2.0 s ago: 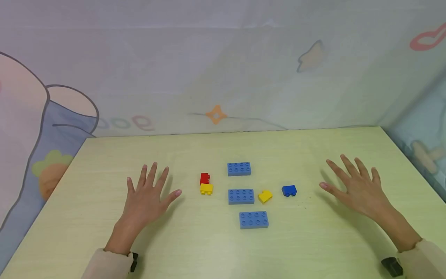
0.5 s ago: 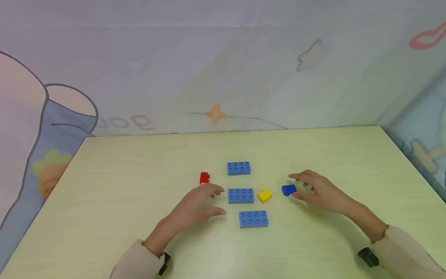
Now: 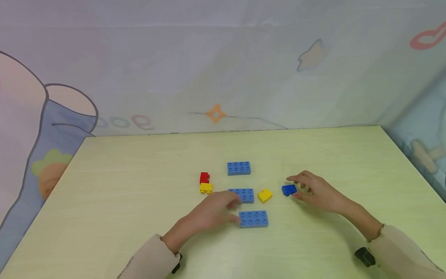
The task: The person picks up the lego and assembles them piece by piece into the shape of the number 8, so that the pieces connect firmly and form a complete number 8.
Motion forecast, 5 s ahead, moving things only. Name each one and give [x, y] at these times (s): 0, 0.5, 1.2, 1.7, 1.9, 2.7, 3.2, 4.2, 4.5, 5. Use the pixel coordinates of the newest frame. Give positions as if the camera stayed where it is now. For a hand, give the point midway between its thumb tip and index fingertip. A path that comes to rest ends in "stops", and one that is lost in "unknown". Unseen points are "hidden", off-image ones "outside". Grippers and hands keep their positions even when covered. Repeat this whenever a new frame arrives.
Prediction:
small dark blue brick: [289, 190] [289, 190] [289, 193] [290, 194] [291, 194] [275, 206] [266, 215] stops
right hand: [285, 185] [286, 188] [283, 189] [281, 193] [281, 193] [270, 203] [261, 211] stops

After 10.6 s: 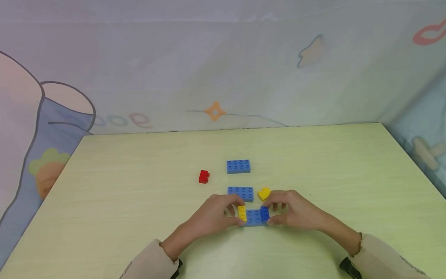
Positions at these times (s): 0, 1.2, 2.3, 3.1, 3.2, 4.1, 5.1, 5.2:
left hand: [242, 210] [243, 212] [242, 212] [238, 204] [235, 199] [230, 189] stops

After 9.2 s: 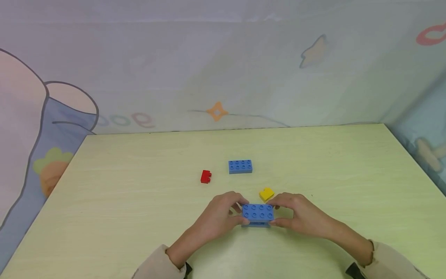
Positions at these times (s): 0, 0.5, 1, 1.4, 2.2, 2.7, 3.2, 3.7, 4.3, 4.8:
small yellow brick: [267, 195] [267, 195] [267, 195] [267, 194] [266, 198] [265, 199] [264, 200] [266, 197] [272, 198] [277, 200]
right hand: [264, 211] [264, 211] [268, 198] [267, 190] [265, 191] [262, 195] [262, 197] [264, 195] [269, 197] [272, 198]

